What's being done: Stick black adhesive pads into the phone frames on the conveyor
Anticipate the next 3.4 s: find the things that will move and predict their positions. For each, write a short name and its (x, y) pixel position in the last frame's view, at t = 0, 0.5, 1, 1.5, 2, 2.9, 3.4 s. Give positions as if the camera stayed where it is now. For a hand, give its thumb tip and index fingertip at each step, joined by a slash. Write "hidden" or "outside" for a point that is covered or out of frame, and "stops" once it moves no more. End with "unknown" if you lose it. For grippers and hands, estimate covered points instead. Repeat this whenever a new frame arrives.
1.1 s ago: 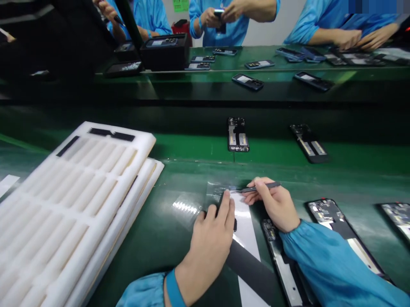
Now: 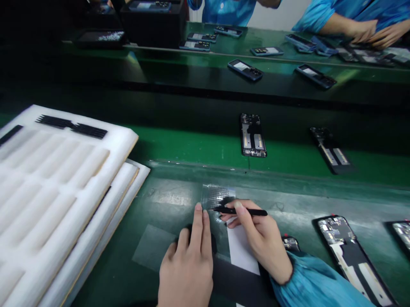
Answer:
black tweezers: (240, 211) (240, 209) (257, 236) (260, 243) (265, 207) stops
bunch of small black plastic parts: (202, 239) (191, 228) (209, 240) (211, 235) (217, 233) stops
left hand: (191, 248)/(204, 214) (199, 227)/(200, 213) (216, 243)/(223, 235) (210, 236)/(221, 230) (204, 237)/(229, 215) (207, 241)/(229, 212) (206, 241)/(229, 214)
right hand: (236, 205)/(226, 208) (247, 205)/(229, 205) (257, 227)/(239, 230) (265, 234)/(247, 233) (262, 201)/(249, 205) (256, 205)/(247, 208) (267, 201)/(249, 207)

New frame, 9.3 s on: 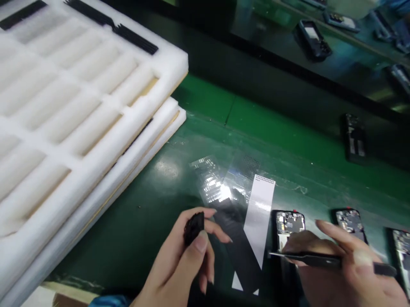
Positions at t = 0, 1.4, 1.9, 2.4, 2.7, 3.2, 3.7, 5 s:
black tweezers: (332, 261) hidden hidden hidden (291, 186) (293, 190) (322, 207) hidden
bunch of small black plastic parts: (194, 230) (233, 249) (233, 249) (196, 222) (207, 215) (225, 204) (242, 194) (262, 203)
left hand: (202, 230)/(211, 214) (248, 259)/(258, 245) (249, 258)/(257, 242) (209, 218)/(216, 207) (229, 217)/(250, 198) (222, 197)/(247, 181) (248, 196)/(251, 191) (251, 201)/(265, 188)

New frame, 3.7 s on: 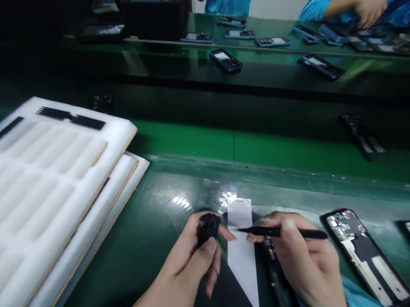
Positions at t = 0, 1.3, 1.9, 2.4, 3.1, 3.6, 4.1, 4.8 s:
black tweezers: (282, 232) hidden (276, 210) (269, 203) (314, 235) (311, 247) (320, 271) (381, 266)
bunch of small black plastic parts: (208, 231) (229, 236) (225, 223) (223, 223) (224, 244) (219, 237) (230, 246) hidden
left hand: (211, 234)/(220, 223) (219, 237)/(231, 218) (213, 224)/(233, 208) (212, 229)/(234, 208) (215, 243)/(232, 217) (222, 244)/(227, 224) (219, 256)/(237, 233) outside

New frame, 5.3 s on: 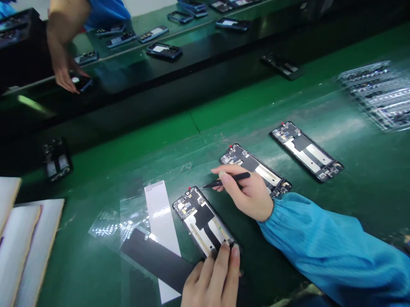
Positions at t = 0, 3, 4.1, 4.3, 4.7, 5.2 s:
black tweezers: (226, 180) (160, 229) (186, 137) (165, 200) (152, 264) (153, 265)
bunch of small black plastic parts: hidden hidden (110, 257) (98, 306) (128, 295) (131, 296)
black phone frame with silver plates: (204, 227) (204, 227) (199, 120) (208, 116) stops
left hand: (229, 268)/(237, 250) outside/(139, 275) (87, 290)/(112, 247) outside/(113, 277) outside/(141, 284) outside/(143, 282)
right hand: (221, 175)/(212, 173) (154, 227)/(156, 230) (179, 131)/(189, 139) (158, 193)/(164, 201) (151, 264)/(146, 268) (154, 261)/(144, 270)

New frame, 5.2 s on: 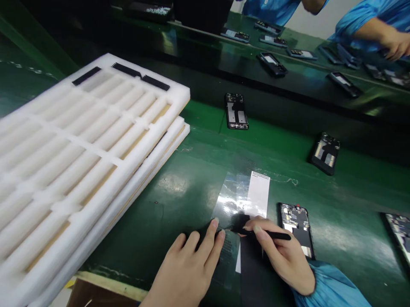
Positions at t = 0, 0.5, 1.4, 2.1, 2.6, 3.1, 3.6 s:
black tweezers: (259, 233) (297, 245) (334, 272) (333, 210) (292, 177) (298, 179) (292, 166)
bunch of small black plastic parts: (206, 236) (225, 253) (268, 261) (249, 229) (248, 187) stops
left hand: (201, 255)/(221, 234) (228, 252)/(232, 232) (274, 260)/(281, 245) (256, 236)/(255, 217) (237, 188)/(253, 178) stops
right hand: (256, 230)/(245, 229) (292, 237)/(272, 218) (322, 265)/(298, 245) (327, 202)/(304, 197) (290, 175)/(279, 177) (290, 179)/(281, 174) (287, 165)/(278, 170)

